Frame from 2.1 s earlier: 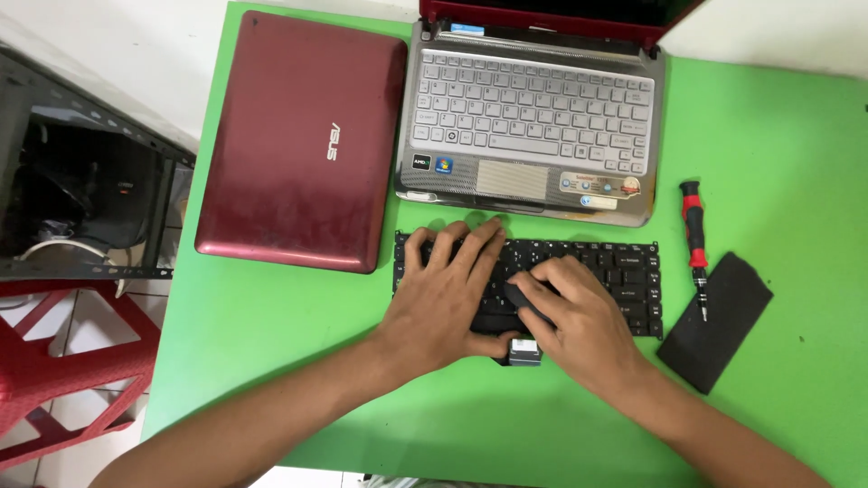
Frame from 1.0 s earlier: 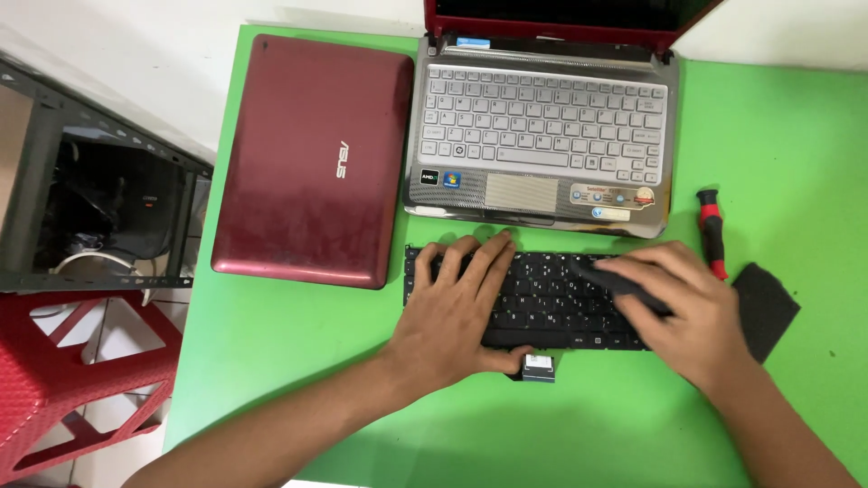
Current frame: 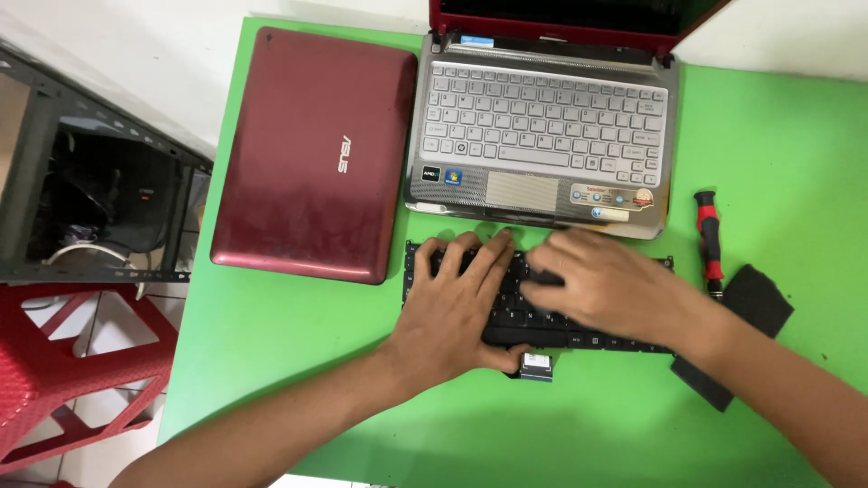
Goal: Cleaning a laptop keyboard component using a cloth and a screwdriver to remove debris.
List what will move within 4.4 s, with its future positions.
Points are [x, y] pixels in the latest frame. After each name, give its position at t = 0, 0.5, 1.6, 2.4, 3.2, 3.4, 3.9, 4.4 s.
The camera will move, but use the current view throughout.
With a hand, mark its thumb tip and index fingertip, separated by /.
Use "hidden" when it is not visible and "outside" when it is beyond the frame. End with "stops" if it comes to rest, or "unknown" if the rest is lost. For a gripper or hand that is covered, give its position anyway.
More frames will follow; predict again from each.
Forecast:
black detached laptop keyboard: [540, 298] [540, 298] [540, 298] [540, 298] [540, 298] [540, 298] [550, 292] [561, 285]
small folded dark cloth: [545, 279] [587, 251] [636, 291] [598, 328] [596, 351] [600, 351] [635, 336] [582, 325]
left hand: [525, 359]/[507, 248] [531, 357]/[506, 246] [533, 359]/[509, 244] [532, 357]/[509, 243] [531, 357]/[510, 245] [528, 359]/[510, 244] [480, 347]/[483, 228] [499, 337]/[497, 237]
right hand: [542, 289]/[539, 285] [588, 254]/[563, 241] [628, 296]/[613, 267] [590, 341]/[587, 303] [581, 355]/[573, 331] [587, 357]/[576, 329] [621, 337]/[606, 317] [579, 323]/[569, 310]

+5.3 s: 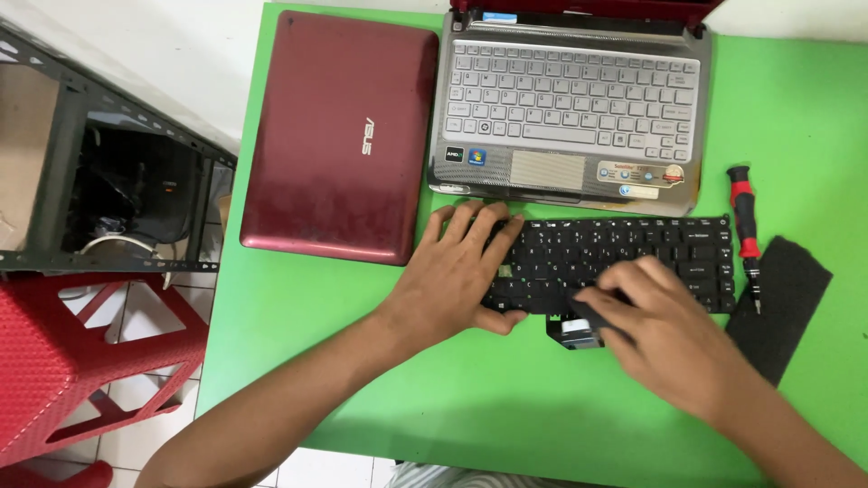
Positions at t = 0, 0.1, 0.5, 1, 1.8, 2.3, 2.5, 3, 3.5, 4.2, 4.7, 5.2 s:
black detached laptop keyboard: [586, 266] [586, 268] [590, 268] [593, 266] [593, 269] [592, 267] [591, 267] [603, 250] [608, 246] [603, 262] [601, 266] [614, 267]
small folded dark cloth: [597, 310] [600, 311] [535, 310] [545, 309] [556, 310] [549, 309] [594, 267] [693, 219] [598, 259] [537, 243] [570, 258] [522, 253]
left hand: [521, 322]/[515, 219] [521, 322]/[516, 219] [511, 321]/[517, 219] [480, 324]/[509, 220] [485, 320]/[504, 224] [486, 317]/[505, 226] [485, 320]/[504, 226] [490, 296]/[523, 198] [492, 292]/[506, 182] [487, 313]/[510, 206] [487, 315]/[511, 215] [483, 311]/[517, 218]
right hand: [597, 328]/[578, 293] [605, 327]/[588, 299] [547, 314]/[514, 300] [540, 316]/[532, 295] [558, 324]/[552, 296] [549, 324]/[531, 294] [591, 276]/[572, 252] [661, 208]/[660, 187] [598, 274]/[585, 251] [543, 251]/[529, 229] [584, 270]/[561, 242] [532, 265]/[520, 240]

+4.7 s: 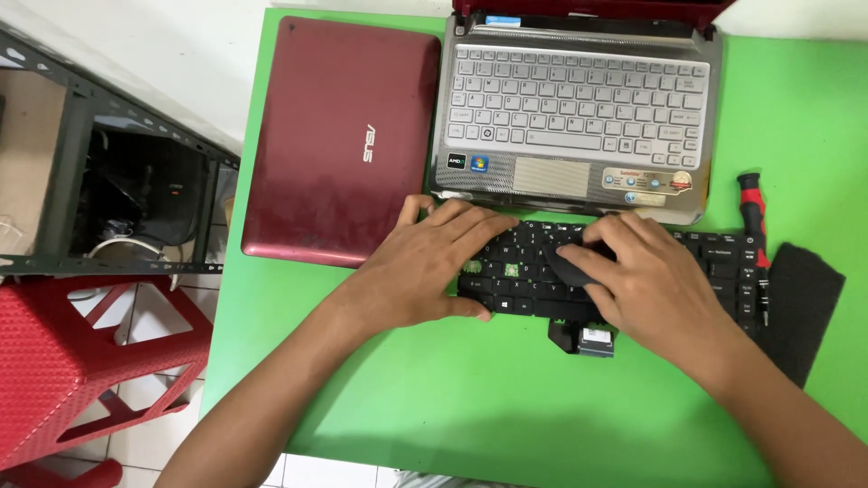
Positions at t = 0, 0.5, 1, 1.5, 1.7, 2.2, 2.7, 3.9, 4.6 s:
black detached laptop keyboard: [606, 275] [611, 275] [612, 277] [617, 273] [617, 276] [618, 275] [613, 287] stops
small folded dark cloth: [575, 264] [526, 259] [648, 269] [573, 268] [621, 272] [631, 244] [624, 266] [656, 288] [659, 291]
left hand: [490, 323]/[514, 222] [486, 319]/[520, 225] [480, 316]/[514, 229] [483, 315]/[518, 226] [488, 315]/[516, 229] [496, 317]/[517, 229] [496, 316]/[521, 231] [524, 310]/[541, 239] [564, 320]/[587, 262]
right hand: [590, 277]/[566, 248] [536, 272]/[524, 246] [659, 288]/[649, 256] [586, 284]/[576, 256] [636, 291]/[623, 260] [649, 243]/[616, 233] [641, 265]/[608, 259] [660, 307]/[633, 285] [651, 296]/[643, 269]

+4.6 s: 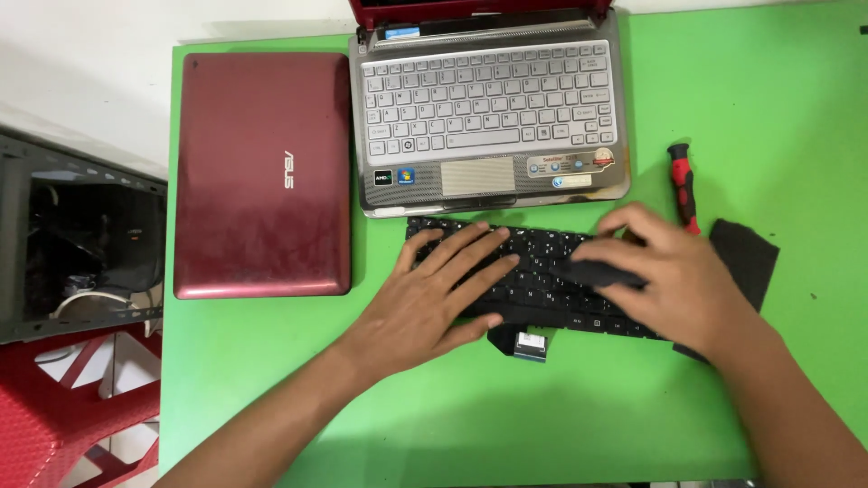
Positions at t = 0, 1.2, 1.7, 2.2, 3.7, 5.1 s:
black detached laptop keyboard: [548, 279] [544, 279] [542, 281] [542, 279] [545, 280] [565, 268]
small folded dark cloth: [597, 272] [579, 271] [584, 284] [588, 306] [573, 293] [671, 270]
left hand: [502, 318]/[515, 257] [501, 316]/[511, 256] [499, 319]/[511, 257] [501, 317]/[511, 256] [502, 320]/[510, 257] [499, 318]/[489, 242]
right hand: [591, 279]/[578, 253] [583, 286]/[561, 275] [582, 304]/[554, 288] [585, 316]/[571, 288] [572, 317]/[546, 285] [666, 288]/[650, 248]

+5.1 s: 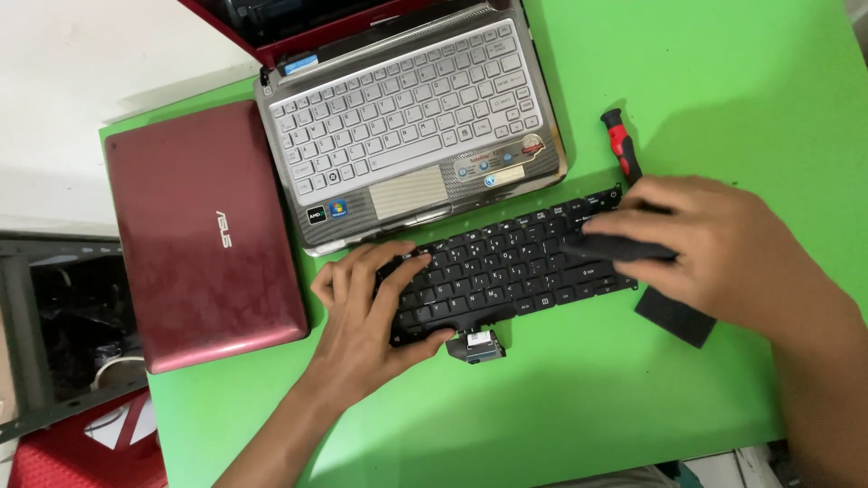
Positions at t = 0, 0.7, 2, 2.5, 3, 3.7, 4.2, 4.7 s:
black detached laptop keyboard: [507, 268] [493, 270] [485, 268] [482, 285] [472, 278] [481, 273] stops
small folded dark cloth: [617, 248] [599, 230] [523, 274] [393, 275] [417, 255] [448, 239] [427, 261] [423, 265]
left hand: [453, 331]/[423, 260] [448, 328]/[416, 256] [399, 333]/[367, 259] [380, 348]/[361, 265] [387, 349]/[361, 252] [389, 336]/[367, 251] stops
right hand: [617, 267]/[591, 230] [607, 228]/[574, 209] [519, 283]/[490, 266] [404, 276]/[378, 266] [432, 259]/[400, 248] [464, 252]/[442, 237] [423, 280]/[410, 257] [419, 278]/[411, 265]

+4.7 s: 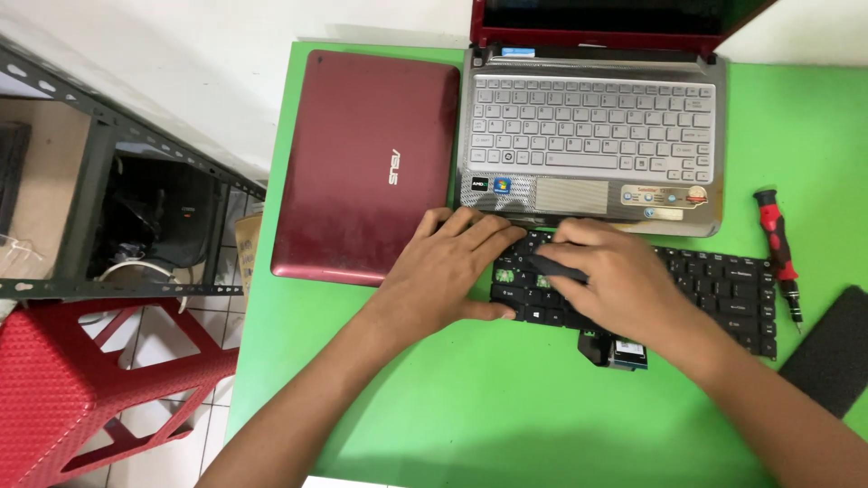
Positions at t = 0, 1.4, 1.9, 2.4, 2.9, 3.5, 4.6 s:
black detached laptop keyboard: [632, 291] [630, 287] [630, 288] [632, 284] [635, 289] [641, 284] [650, 286]
small folded dark cloth: [557, 267] [526, 279] [529, 279] [635, 274] [733, 219] [674, 288] [631, 320]
left hand: [510, 319]/[516, 236] [506, 316]/[514, 237] [512, 314]/[517, 231] [516, 312]/[520, 232] [510, 318]/[528, 239] [541, 317]/[541, 240] [562, 323]/[568, 249]
right hand: [549, 277]/[544, 263] [533, 291]/[521, 271] [535, 291]/[522, 266] [640, 289]/[613, 258] [702, 223]/[696, 191] [672, 308]/[657, 269] [627, 343]/[597, 298]

